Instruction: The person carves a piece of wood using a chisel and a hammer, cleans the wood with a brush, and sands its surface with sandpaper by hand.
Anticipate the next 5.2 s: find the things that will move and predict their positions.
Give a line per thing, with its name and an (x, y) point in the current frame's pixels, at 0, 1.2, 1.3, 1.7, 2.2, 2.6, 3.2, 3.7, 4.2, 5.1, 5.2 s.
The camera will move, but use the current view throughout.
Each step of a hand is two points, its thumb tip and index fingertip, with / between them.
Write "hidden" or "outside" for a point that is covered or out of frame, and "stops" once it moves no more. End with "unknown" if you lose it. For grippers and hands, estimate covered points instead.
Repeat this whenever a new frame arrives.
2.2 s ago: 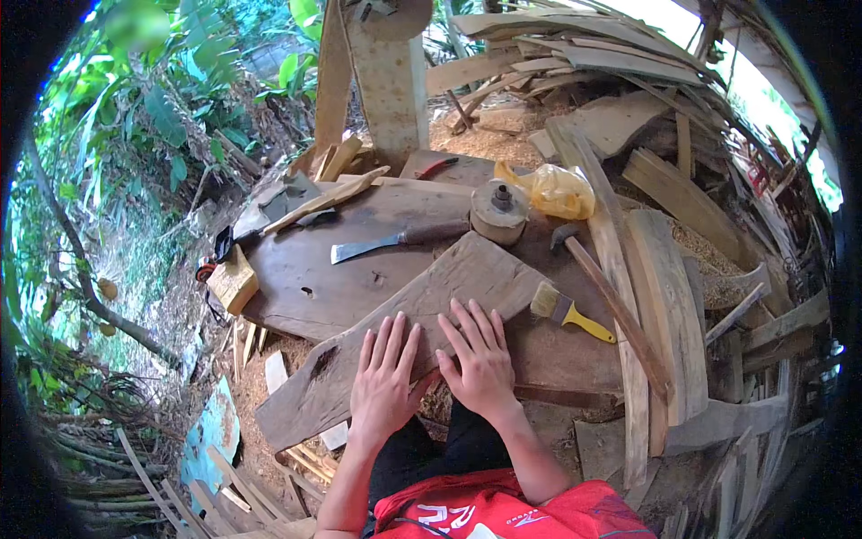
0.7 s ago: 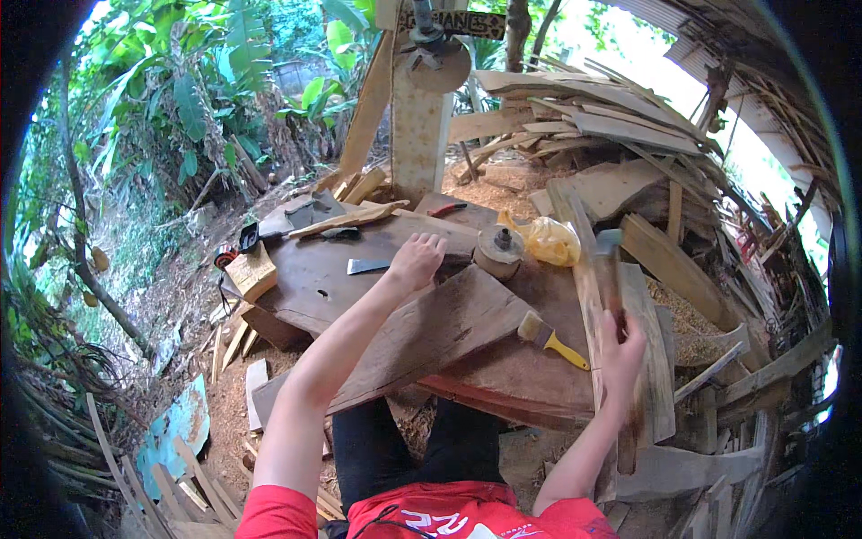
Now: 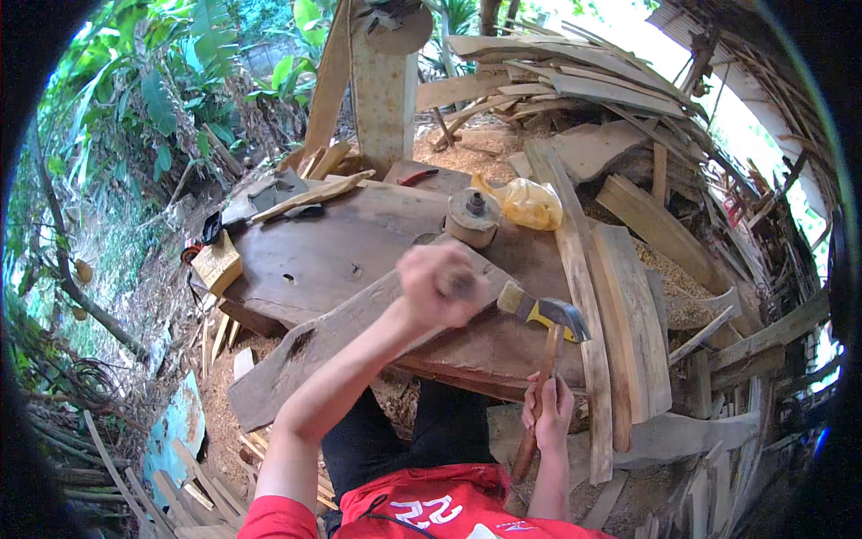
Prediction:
claw hammer with wooden handle: (547, 364) (601, 459) (596, 451) (548, 397) (587, 462) (549, 407) (544, 404) (601, 476) (582, 461) (570, 432) (578, 460)
wide chisel with dark handle: (455, 280) (501, 318) (502, 319) (489, 315) (500, 318) (488, 312) (475, 303) (494, 323) stops
left hand: (488, 280)/(466, 264) (534, 340)/(534, 325) (535, 342)/(535, 327) (522, 339)/(524, 323) (524, 343)/(527, 328) (517, 339)/(519, 324) (514, 336)/(506, 321) (524, 345)/(525, 333) (520, 348)/(518, 330) stops
right hand: (551, 380)/(531, 380) (579, 460)/(565, 442) (588, 468)/(576, 444) (544, 432)/(535, 430) (575, 479)/(551, 447) (549, 440)/(534, 431) (538, 423)/(521, 429) (594, 496)/(566, 464) (572, 477)/(542, 448) (561, 453)/(534, 442) (559, 460)/(535, 447)

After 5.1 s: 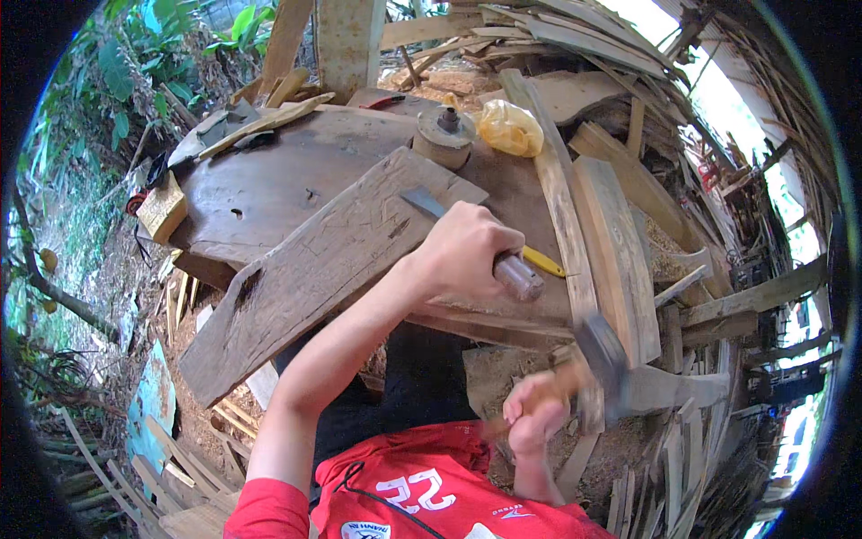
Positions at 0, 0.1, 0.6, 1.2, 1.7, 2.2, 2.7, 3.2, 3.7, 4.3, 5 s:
claw hammer with wooden handle: (566, 380) (579, 412) (590, 391) (553, 352) (542, 345) (592, 398) (587, 408) (580, 407) (571, 385) (580, 403) (595, 406)
left hand: (507, 277)/(499, 258) (509, 277)/(503, 258) (505, 281)/(505, 262) (502, 272)/(500, 256) (491, 270)/(493, 252) (505, 277)/(505, 256) (501, 277)/(497, 255) (497, 273)/(497, 254) (492, 276)/(494, 255) (501, 275)/(490, 253) (504, 283)/(496, 261)
right hand: (556, 404)/(521, 392) (556, 413)/(524, 397) (583, 419)/(539, 398) (560, 404)/(528, 393) (543, 373)/(515, 386) (582, 425)/(543, 392) (578, 430)/(539, 399) (576, 428)/(532, 396) (565, 398)/(524, 387) (564, 399)/(525, 390) (596, 435)/(548, 404)

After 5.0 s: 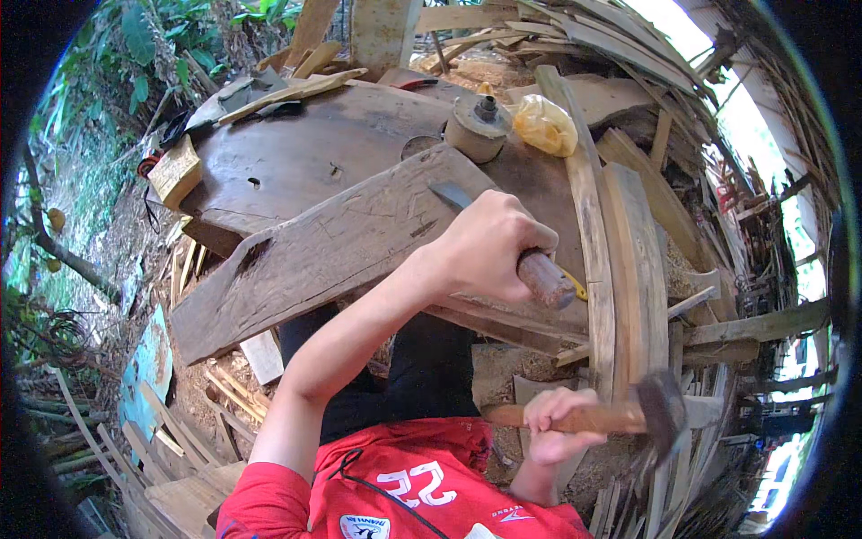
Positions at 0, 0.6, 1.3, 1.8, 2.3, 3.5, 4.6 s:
claw hammer with wooden handle: (606, 418) (584, 385) (590, 411) (589, 417) (580, 400) (556, 363) (559, 370)
wide chisel with dark handle: (498, 241) (506, 260) (503, 247) (504, 240) (497, 238) (212, 134) (142, 139)
left hand: (530, 284)/(524, 260) (538, 305)/(532, 282) (532, 291)/(525, 270) (534, 280)/(529, 261) (533, 283)/(530, 261) (241, 131)/(229, 135) (139, 162)/(140, 149)
right hand: (605, 447)/(559, 411) (577, 401)/(544, 397) (563, 402)/(538, 392) (575, 417)/(544, 392) (575, 424)/(546, 391) (561, 373)/(532, 372) (572, 377)/(538, 374)

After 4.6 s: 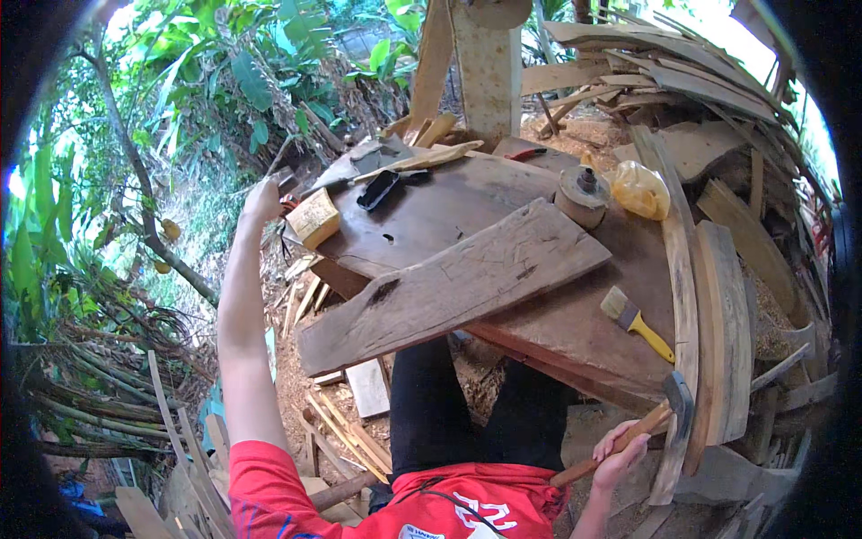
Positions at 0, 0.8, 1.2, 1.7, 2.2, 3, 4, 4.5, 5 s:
claw hammer with wooden handle: (640, 429) (631, 417) (642, 438) (630, 424) (623, 425) (641, 410) (637, 414) (631, 403) (667, 478)
wide chisel with dark handle: (280, 183) (240, 162) (394, 160) (411, 173) (577, 312) (584, 299) (592, 297) (577, 283) (593, 297)
orange and black tape measure: (287, 203) (269, 160) (434, 184) stops
left hand: (277, 202)/(278, 191) (267, 157)/(257, 150) (435, 189)/(410, 178) (457, 149)/(442, 171) (607, 348)/(600, 337) (613, 344)/(611, 323) (615, 338)/(613, 319) stops
right hand: (650, 436)/(621, 432) (637, 424)/(611, 425) (644, 447)/(618, 442) (641, 433)/(611, 433) (621, 438)/(595, 436) (631, 449)/(612, 443) (627, 484)/(619, 449) (620, 426)/(604, 423) (638, 469)/(625, 446)

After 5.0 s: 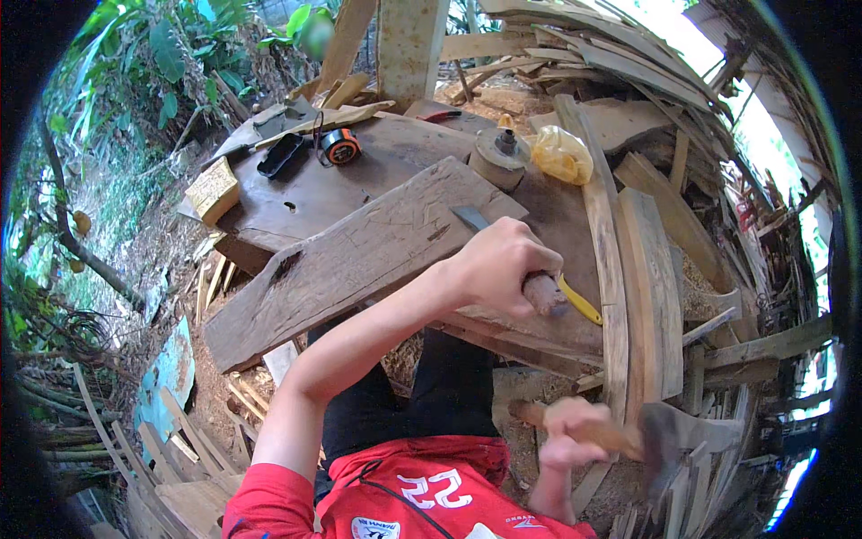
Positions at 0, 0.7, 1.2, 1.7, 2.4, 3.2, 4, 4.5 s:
claw hammer with wooden handle: (613, 437) (580, 409) (556, 377) (568, 378) (564, 403) (573, 425) (586, 393) (542, 355)
wide chisel with dark handle: (509, 259) (501, 252) (496, 256) (496, 250) (489, 251) (501, 252) (496, 244) (482, 238)
left hand: (532, 299)/(529, 278) (519, 295)/(518, 277) (530, 299)/(524, 281) (526, 296)/(520, 277) (515, 287)/(517, 272) (520, 291)/(523, 275) (518, 281)/(521, 262) (515, 276)/(516, 258)
right hand: (581, 431)/(561, 408) (547, 386)/(527, 392) (545, 450)/(539, 419) (551, 412)/(528, 421) (544, 398)/(522, 401) (559, 420)/(525, 405) (572, 420)/(545, 394) (559, 388)/(526, 383)

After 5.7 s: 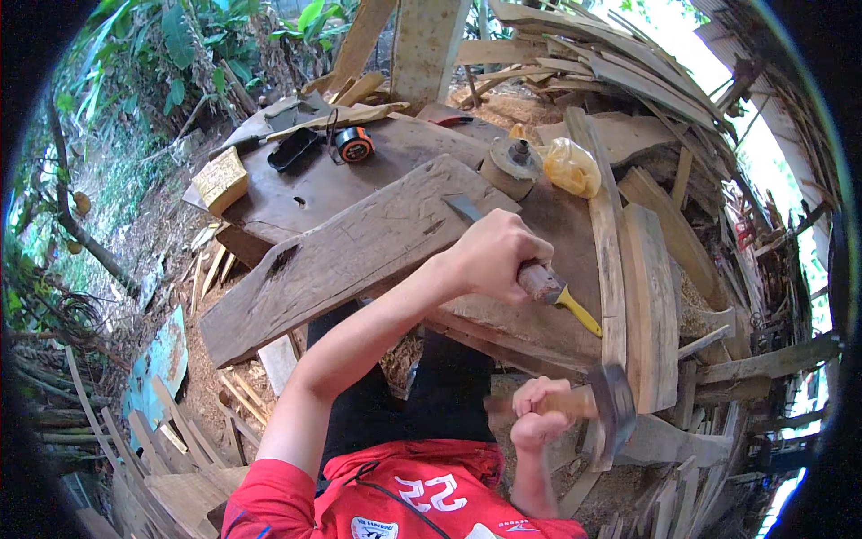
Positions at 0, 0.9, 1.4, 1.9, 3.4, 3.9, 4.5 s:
claw hammer with wooden handle: (576, 402) (559, 387) (588, 385) (561, 351) (547, 327) (542, 329) (578, 407)
wide chisel with dark handle: (502, 248) (490, 244) (492, 241) (507, 237) (488, 228) (475, 212) (489, 220)
left hand: (528, 287)/(523, 270) (514, 285)/(518, 275) (517, 280)/(519, 264) (539, 268)/(537, 255) (516, 282)/(522, 264) (508, 256)/(514, 243) (514, 259)/(513, 244)
right hand: (553, 410)/(525, 389) (534, 379)/(511, 384) (585, 408)/(544, 392) (561, 380)/(539, 382) (551, 359)/(527, 371) (541, 353)/(519, 363) (573, 433)/(538, 393)

